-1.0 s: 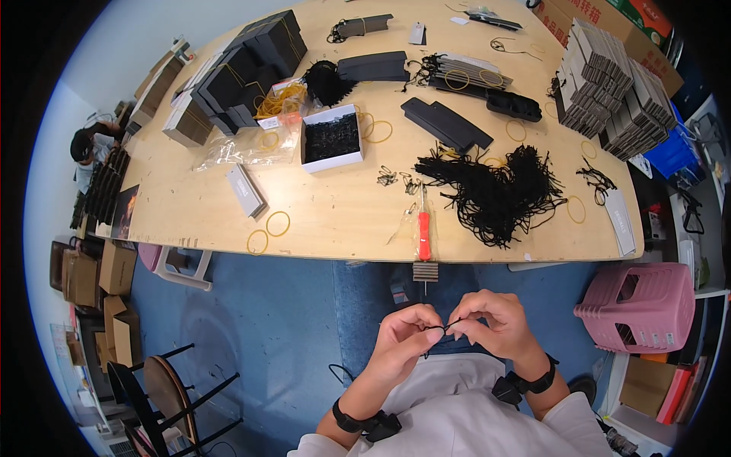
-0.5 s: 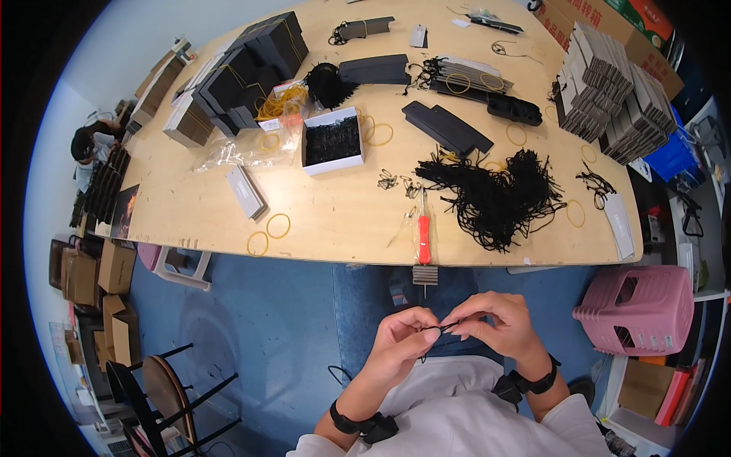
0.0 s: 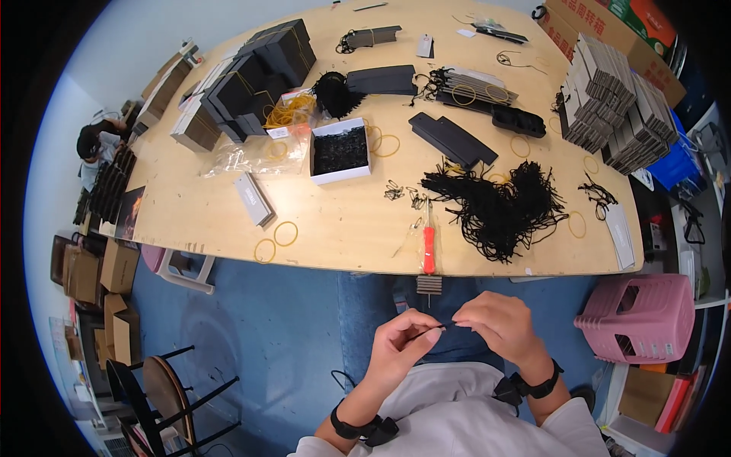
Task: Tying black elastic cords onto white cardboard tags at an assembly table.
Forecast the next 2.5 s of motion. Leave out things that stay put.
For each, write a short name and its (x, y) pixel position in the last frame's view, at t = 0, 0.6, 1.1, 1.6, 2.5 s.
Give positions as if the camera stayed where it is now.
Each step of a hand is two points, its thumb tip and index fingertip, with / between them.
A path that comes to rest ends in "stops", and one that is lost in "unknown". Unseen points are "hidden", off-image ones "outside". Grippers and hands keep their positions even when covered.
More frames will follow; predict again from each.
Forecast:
right hand: (464, 322)/(460, 317) (467, 319)/(469, 315) (453, 332)/(454, 325) (454, 336)/(456, 330) (453, 343)/(453, 335)

